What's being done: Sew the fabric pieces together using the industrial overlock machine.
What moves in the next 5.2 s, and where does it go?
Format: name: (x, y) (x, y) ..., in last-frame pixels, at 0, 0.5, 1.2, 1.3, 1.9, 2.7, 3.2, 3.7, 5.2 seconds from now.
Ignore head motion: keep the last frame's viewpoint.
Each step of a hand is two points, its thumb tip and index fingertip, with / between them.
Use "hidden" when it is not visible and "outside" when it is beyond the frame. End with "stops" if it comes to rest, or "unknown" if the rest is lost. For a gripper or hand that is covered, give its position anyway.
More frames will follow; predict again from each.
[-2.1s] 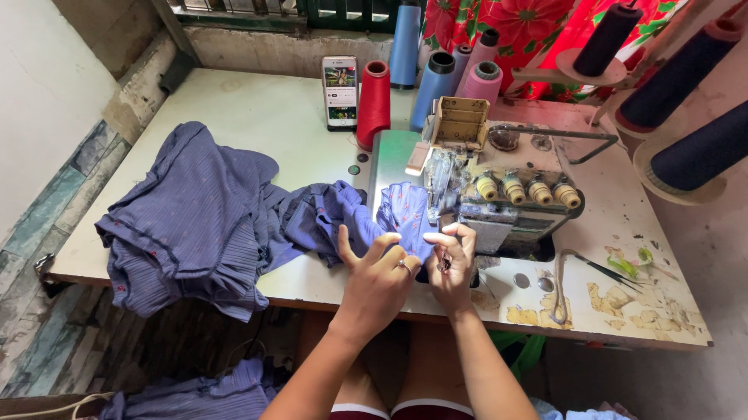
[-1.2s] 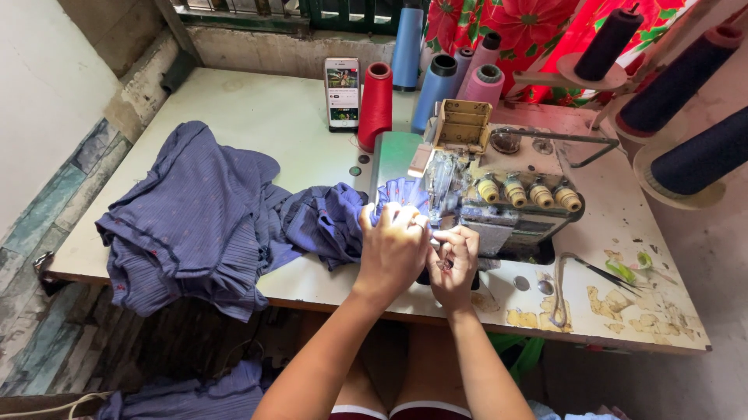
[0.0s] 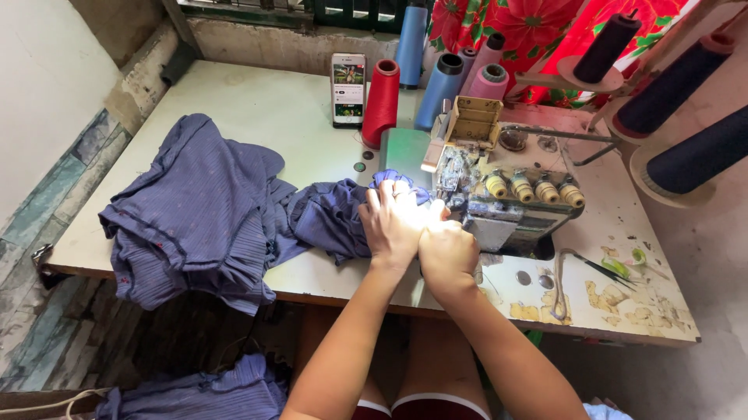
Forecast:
purple ribbed garment: (345, 217) (341, 218) (359, 254) (356, 252) (346, 241) (345, 256) (348, 260) (361, 257) (385, 243)
pink thread snips: (442, 213) (438, 213) (456, 255) (443, 274) (438, 292) (420, 293) (436, 285) (450, 271) (468, 225)
left hand: (418, 195)/(401, 188) (406, 201)/(393, 197) (320, 186)/(305, 163) (353, 248)/(344, 237) (378, 303)/(376, 296) (333, 288)/(339, 281) (339, 262)/(344, 272) (343, 245)/(350, 247) (433, 190)/(437, 176)
right hand: (435, 230)/(440, 239) (438, 224)/(452, 221) (443, 261)/(432, 266) (425, 272)/(423, 272) (410, 304)/(403, 298) (397, 305)/(390, 299) (411, 293)/(410, 286) (409, 275)/(417, 270) (445, 223)/(453, 223)

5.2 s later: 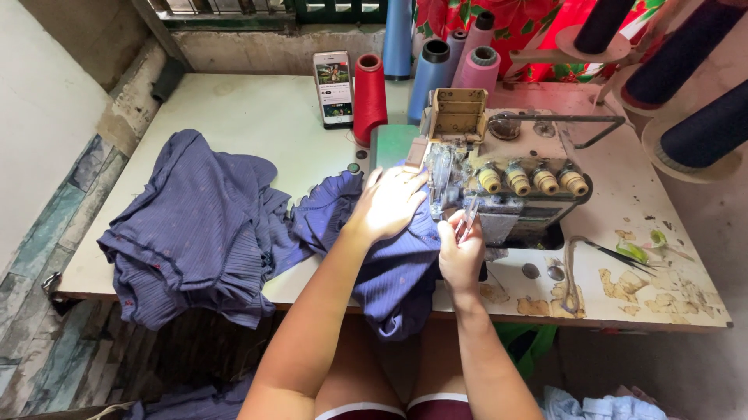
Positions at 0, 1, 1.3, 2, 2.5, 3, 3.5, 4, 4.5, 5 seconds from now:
purple ribbed garment: (380, 251) (372, 238) (379, 242) (375, 238) (376, 232) (365, 209) (357, 208) (358, 207) (353, 209) (355, 219)
pink thread snips: (466, 224) (471, 262) (466, 272) (458, 255) (453, 269) (454, 270) (450, 263) (444, 277) (443, 263) (444, 262)
left hand: (425, 192)/(429, 176) (416, 243)/(421, 236) (394, 248)/(404, 222) (415, 240)/(420, 222) (391, 219)/(398, 210) (412, 224)/(422, 216) (404, 222)/(420, 201) (425, 236)/(423, 221) (422, 229)/(418, 203) (423, 259)/(413, 265)
right hand: (442, 223)/(450, 223) (443, 257)/(447, 255) (438, 264)/(445, 262) (434, 245)/(446, 243) (439, 247)/(437, 251) (439, 249)/(434, 250) (434, 238)/(435, 239) (429, 254)/(429, 254) (429, 240)/(431, 235) (427, 247)/(426, 239)

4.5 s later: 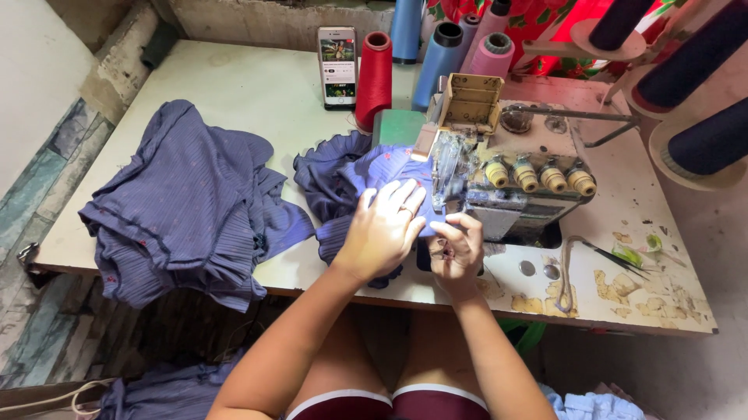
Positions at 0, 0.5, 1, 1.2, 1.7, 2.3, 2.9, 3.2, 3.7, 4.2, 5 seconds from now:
purple ribbed garment: (356, 192) (357, 203) (358, 199) (358, 201) (365, 205) (360, 203) (367, 213) (365, 218) (363, 214) (366, 215) (354, 220)
left hand: (425, 217)/(423, 191) (424, 249)/(413, 254) (410, 240)/(403, 233) (414, 244)/(411, 242) (441, 248)/(443, 258) (403, 207)/(402, 192) (424, 261)/(415, 267) (443, 269)/(432, 277) (418, 244)/(407, 221) (434, 249)/(430, 241) (424, 190)/(417, 170)

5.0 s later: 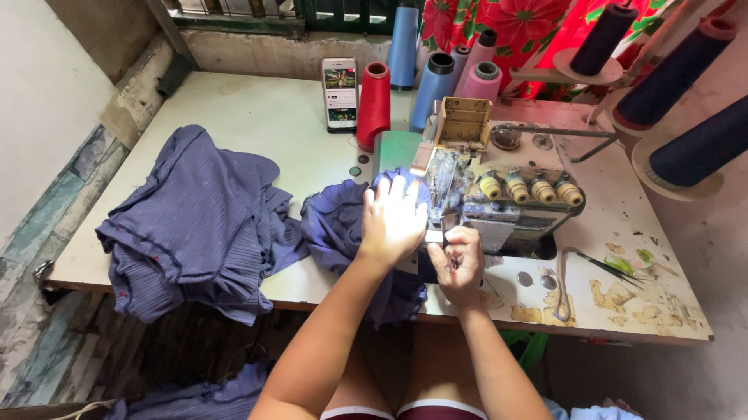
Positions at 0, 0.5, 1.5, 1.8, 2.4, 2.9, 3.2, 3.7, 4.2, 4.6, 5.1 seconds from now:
purple ribbed garment: (356, 233) (353, 239) (365, 260) (339, 285) (250, 398) (225, 347) outside outside outside outside outside
pink thread snips: (451, 259) (438, 220) (457, 240) (370, 307) (373, 394) (290, 388) outside (245, 382) (121, 348) outside (390, 396)
left hand: (422, 204)/(415, 185) (403, 200)/(388, 190) (335, 206)/(342, 210) (307, 235)/(314, 234) (265, 266)/(245, 251) (36, 356)/(3, 392) outside outside outside outside outside
right hand: (432, 244)/(447, 239) (436, 234)/(455, 230) (432, 229)/(466, 249) (374, 265)/(339, 277) (294, 319)/(300, 346) (254, 399)/(259, 387) outside (222, 394)/(224, 386) (160, 331)/(109, 346) (206, 410)/outside (379, 403)/(367, 391)

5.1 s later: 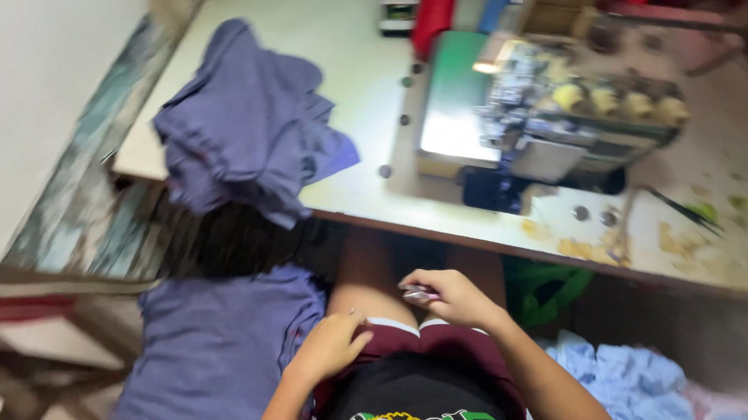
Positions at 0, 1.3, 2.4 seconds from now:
pink thread snips: (421, 294) (706, 241) (706, 241)
left hand: (371, 333)/(365, 329) (539, 204)/(529, 193) (546, 203)/(546, 185)
right hand: (410, 298)/(400, 286) (639, 283)/(644, 283) (600, 263)/(609, 255)

